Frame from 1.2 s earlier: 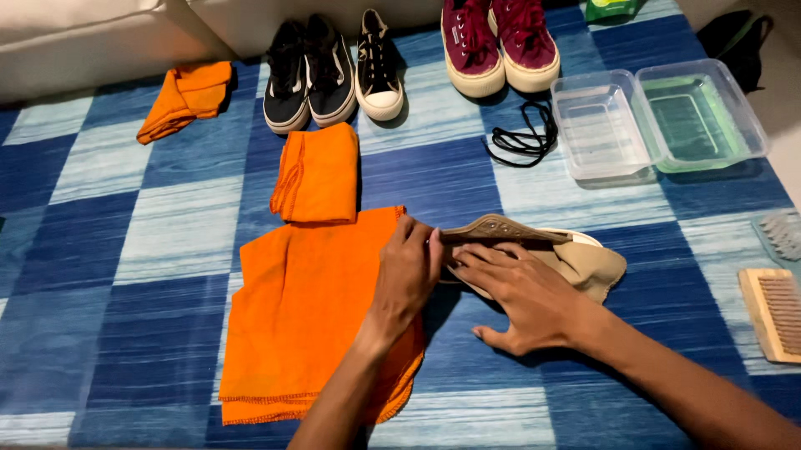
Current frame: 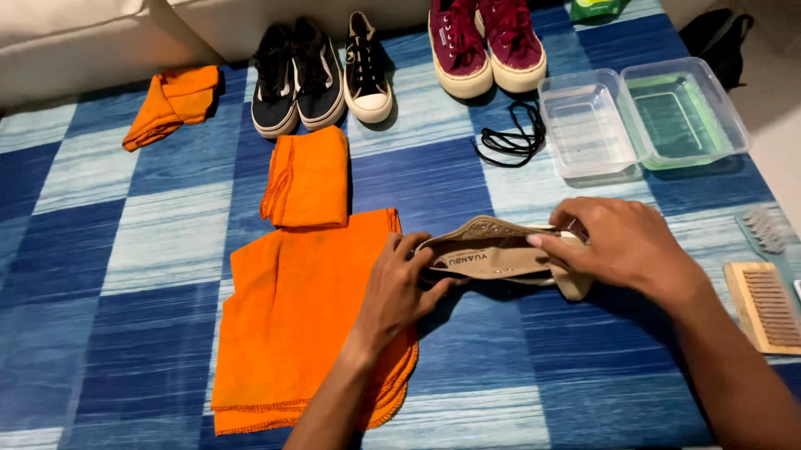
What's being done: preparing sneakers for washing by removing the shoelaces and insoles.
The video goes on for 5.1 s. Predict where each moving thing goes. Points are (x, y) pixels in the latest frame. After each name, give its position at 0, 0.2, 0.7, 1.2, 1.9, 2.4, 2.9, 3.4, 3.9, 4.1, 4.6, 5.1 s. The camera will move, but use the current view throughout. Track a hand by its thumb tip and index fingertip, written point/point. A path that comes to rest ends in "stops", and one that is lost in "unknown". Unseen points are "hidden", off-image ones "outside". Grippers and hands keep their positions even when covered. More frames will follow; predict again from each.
unlaced black sneaker with beige lining: (503, 254) (504, 252) (519, 249) (509, 258) (516, 278) (519, 293) (518, 297) (511, 301) (513, 309) (516, 315) (566, 336) (712, 358)
left hand: (458, 279)/(432, 259) (455, 276)/(434, 259) (481, 281)/(463, 253) (492, 300)/(491, 303) (514, 382)/(494, 308) (498, 276)/(471, 231) (499, 209)/(497, 225) (495, 216)/(480, 214) (506, 231)/(512, 218) (528, 262)/(526, 242) (572, 401)/(572, 394) (693, 439)/(730, 394)
right hand: (535, 232)/(560, 227) (561, 250)/(572, 224) (564, 237)/(562, 224) (542, 195)/(548, 185) (522, 228)/(584, 253) (525, 203)/(539, 212) (545, 187)/(545, 215) (533, 206)/(559, 185) (513, 218)/(510, 211) (519, 228)/(516, 219) (595, 323)/(574, 310) (764, 408)/(722, 356)

